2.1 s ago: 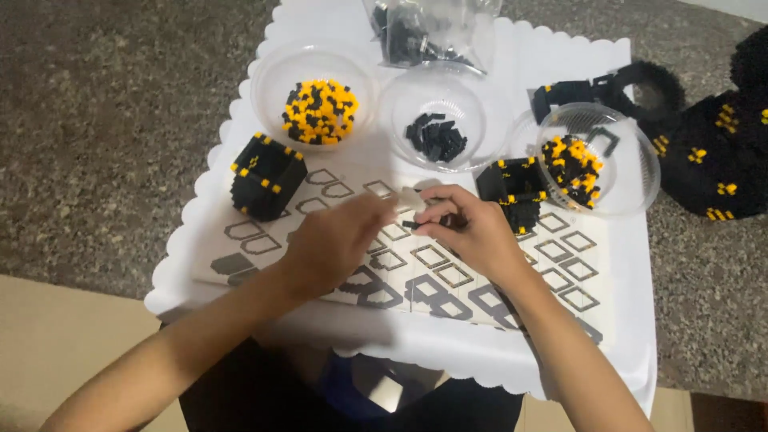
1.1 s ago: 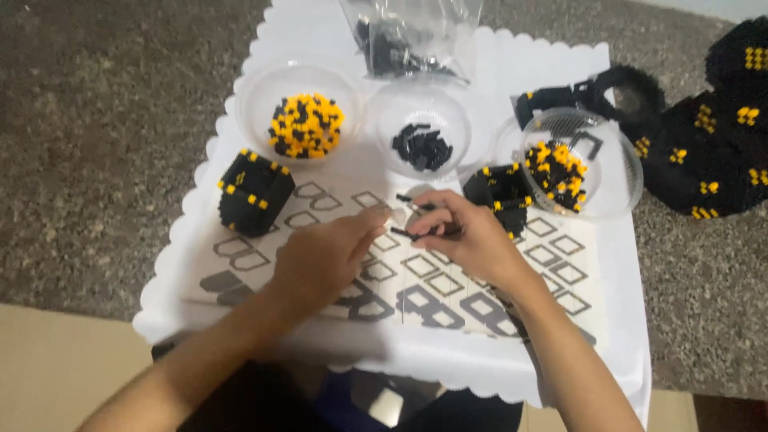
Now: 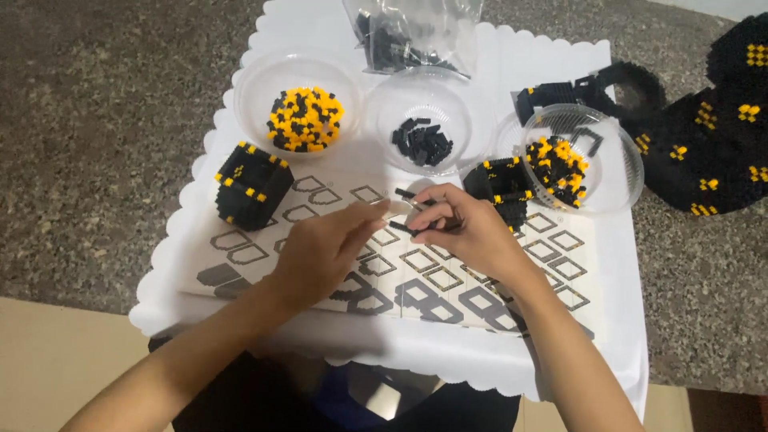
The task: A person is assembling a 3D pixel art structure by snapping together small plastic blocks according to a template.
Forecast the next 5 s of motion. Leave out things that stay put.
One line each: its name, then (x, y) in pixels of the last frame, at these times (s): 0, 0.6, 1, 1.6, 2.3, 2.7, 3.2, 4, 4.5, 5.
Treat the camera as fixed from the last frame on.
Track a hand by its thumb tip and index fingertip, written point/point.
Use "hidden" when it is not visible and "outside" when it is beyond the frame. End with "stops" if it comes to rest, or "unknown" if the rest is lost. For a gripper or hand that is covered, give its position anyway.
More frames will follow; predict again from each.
black U-shaped block frame: (420, 216) (422, 219) (424, 215) (437, 188) (450, 180) (448, 178) (472, 164) (483, 161) (478, 161) (491, 162)
clear bowl of black blocks: (424, 124) (424, 124) (424, 124) (424, 124) (424, 124) (424, 124) (424, 124) (418, 136) (414, 138) (403, 136)
left hand: (376, 226)/(388, 218) (373, 209)/(378, 198) (400, 228)/(401, 224) (406, 206)/(416, 199) (407, 205)/(420, 190) (405, 199)/(407, 196) (393, 183)/(397, 164) (424, 220)/(422, 187) (417, 193)/(425, 188) (407, 164)/(423, 138)
right hand: (419, 243)/(413, 203) (425, 207)/(416, 189) (438, 197)/(433, 184) (463, 185)/(474, 153) (441, 201)/(439, 199) (442, 201)/(439, 195) (459, 183)/(460, 173) (470, 177)/(469, 170) (467, 179)/(467, 172) (464, 182)/(472, 176)

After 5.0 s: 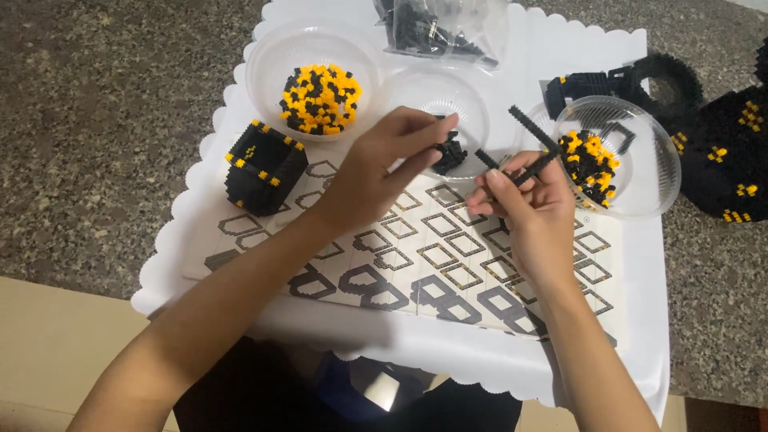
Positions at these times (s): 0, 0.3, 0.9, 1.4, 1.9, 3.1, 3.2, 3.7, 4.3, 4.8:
black U-shaped block frame: (526, 154) (507, 180) (504, 182) (502, 181) (495, 189) (525, 152) (525, 151) (521, 154) (504, 161) (495, 161)
small black block: (443, 122) (457, 180) (461, 182) (456, 176) (451, 169) (428, 140) (428, 141) (431, 144) (448, 159) (450, 167)
left hand: (438, 151)/(459, 123) (455, 182)/(470, 169) (459, 190)/(466, 174) (458, 182)/(469, 160) (450, 184)/(460, 162) (435, 153)/(443, 142) (435, 154)/(442, 144) (435, 156)/(438, 145) (441, 172)/(447, 146) (443, 172)/(450, 151)
right hand: (494, 173)/(503, 168) (465, 188)/(465, 177) (468, 184)/(460, 183) (471, 186)/(460, 191) (459, 213)/(459, 207) (494, 179)/(486, 162) (494, 179)/(484, 160) (490, 182)/(478, 162) (474, 188)/(464, 168) (473, 190)/(460, 172)

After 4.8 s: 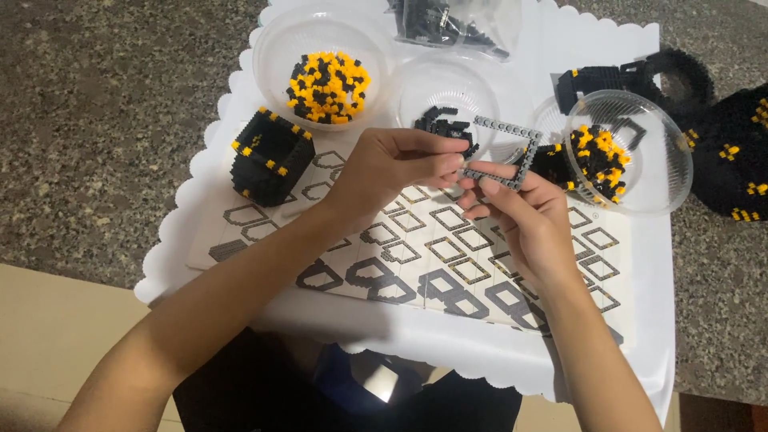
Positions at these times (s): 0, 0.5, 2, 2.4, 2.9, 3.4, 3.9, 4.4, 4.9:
black U-shaped block frame: (510, 155) (510, 156) (509, 160) (512, 160) (509, 161) (508, 161) (507, 164) (507, 161) (450, 235)
small white plastic hammer: (303, 211) (303, 211) (303, 211) (303, 211) (303, 211) (303, 211) (303, 211) (352, 208) (397, 206)
left hand: (457, 164)/(465, 143) (457, 168)/(465, 147) (461, 172)/(471, 157) (461, 171)/(474, 158) (458, 173)/(470, 159) (457, 174)/(469, 157) (457, 181)/(470, 159) (455, 175)/(467, 150) (410, 223)/(419, 214)
right hand: (487, 184)/(472, 166) (485, 186)/(474, 163) (485, 189)/(475, 162) (486, 190)/(479, 161) (484, 190)/(476, 164) (484, 191)/(478, 164) (479, 198)/(478, 168) (476, 197)/(476, 163) (441, 215)/(446, 192)

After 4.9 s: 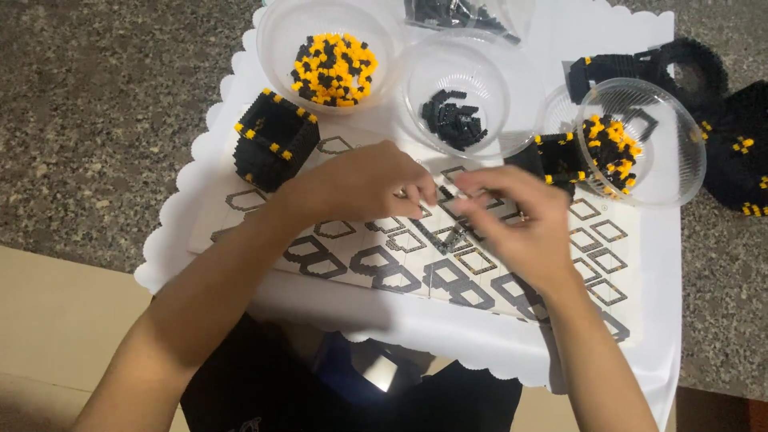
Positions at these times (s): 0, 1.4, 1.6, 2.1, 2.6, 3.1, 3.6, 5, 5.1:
black U-shaped block frame: (461, 223) (459, 216) (459, 215) (452, 231) (485, 198) (497, 178) (499, 173) (498, 168) (501, 165)
small white plastic hammer: (408, 192) (419, 195) (422, 188) (418, 163) (341, 149) stops
small black block: hidden hidden hidden (421, 228) hidden hidden hidden (459, 166) (459, 163)
left hand: (419, 211)/(428, 202) (423, 205)/(413, 205) (429, 187)/(413, 198) (420, 163)/(416, 161) (451, 205)/(463, 178) (456, 186)/(472, 153) (456, 180)/(472, 154) (458, 184)/(465, 158) (458, 182)/(465, 158)
right hand: (451, 203)/(458, 179) (443, 228)/(440, 177) (443, 225)/(443, 174) (459, 214)/(453, 195) (483, 177)/(490, 159) (523, 156)/(520, 140) (517, 163)/(515, 148) (532, 156)/(527, 138) (529, 155)/(523, 138)

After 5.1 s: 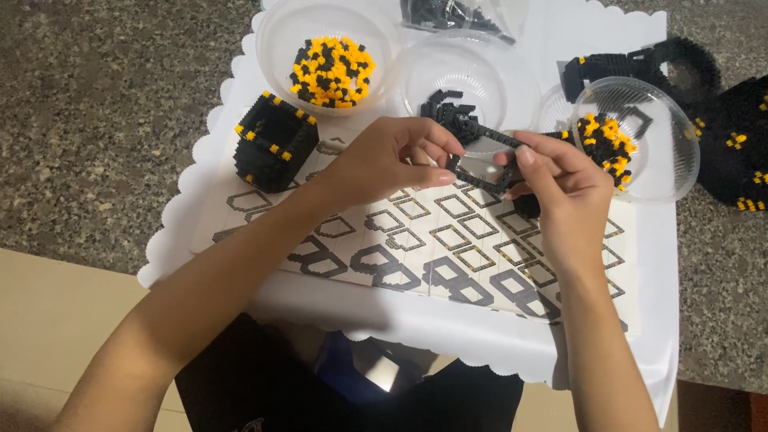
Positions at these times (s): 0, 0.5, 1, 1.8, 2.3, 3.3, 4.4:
black U-shaped block frame: (494, 162) (509, 154) (522, 148) (510, 148) (509, 150) (499, 156) (501, 159)
small black block: (454, 161) (472, 148) (482, 141) hidden hidden (459, 158) (459, 151)
small black block: hidden hidden hidden hidden (449, 167) (441, 124) (466, 133)
left hand: (453, 179)/(460, 155) (451, 166)/(458, 144) (436, 155)/(433, 153) (442, 200)/(446, 164) (449, 174)/(464, 168) (446, 136)/(451, 110) (474, 167)/(460, 132)
right hand: (522, 152)/(516, 135) (543, 143)/(537, 132) (553, 138)/(550, 128) (543, 143)/(538, 132) (541, 144)/(536, 134) (529, 149)/(525, 139) (460, 183)/(453, 170)

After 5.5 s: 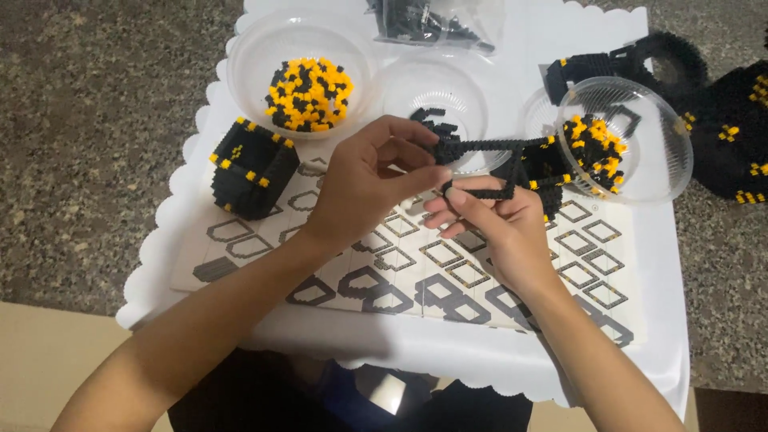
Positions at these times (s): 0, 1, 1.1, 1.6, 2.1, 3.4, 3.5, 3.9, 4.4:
black U-shaped block frame: (490, 169) (502, 162) (505, 160) (515, 154) (519, 154) (478, 171) stops
small black block: (446, 187) (458, 174) (460, 173) (469, 165) (472, 165) (435, 186) (433, 187) (434, 182) hidden
left hand: (445, 174)/(435, 144) (302, 87)/(295, 88) (275, 89)/(262, 82) (86, 70)/(92, 75) (191, 44)/outside (427, 160)/(443, 135) (424, 161)/(441, 127) (429, 167)/(438, 123) (439, 177)/(441, 137)
right hand: (453, 195)/(441, 194) (464, 186)/(451, 184) (467, 185)/(455, 181) (476, 180)/(465, 179) (479, 177)/(469, 176) (442, 199)/(431, 185) (440, 200)/(429, 186) (441, 197)/(426, 187) (440, 198)/(427, 192)

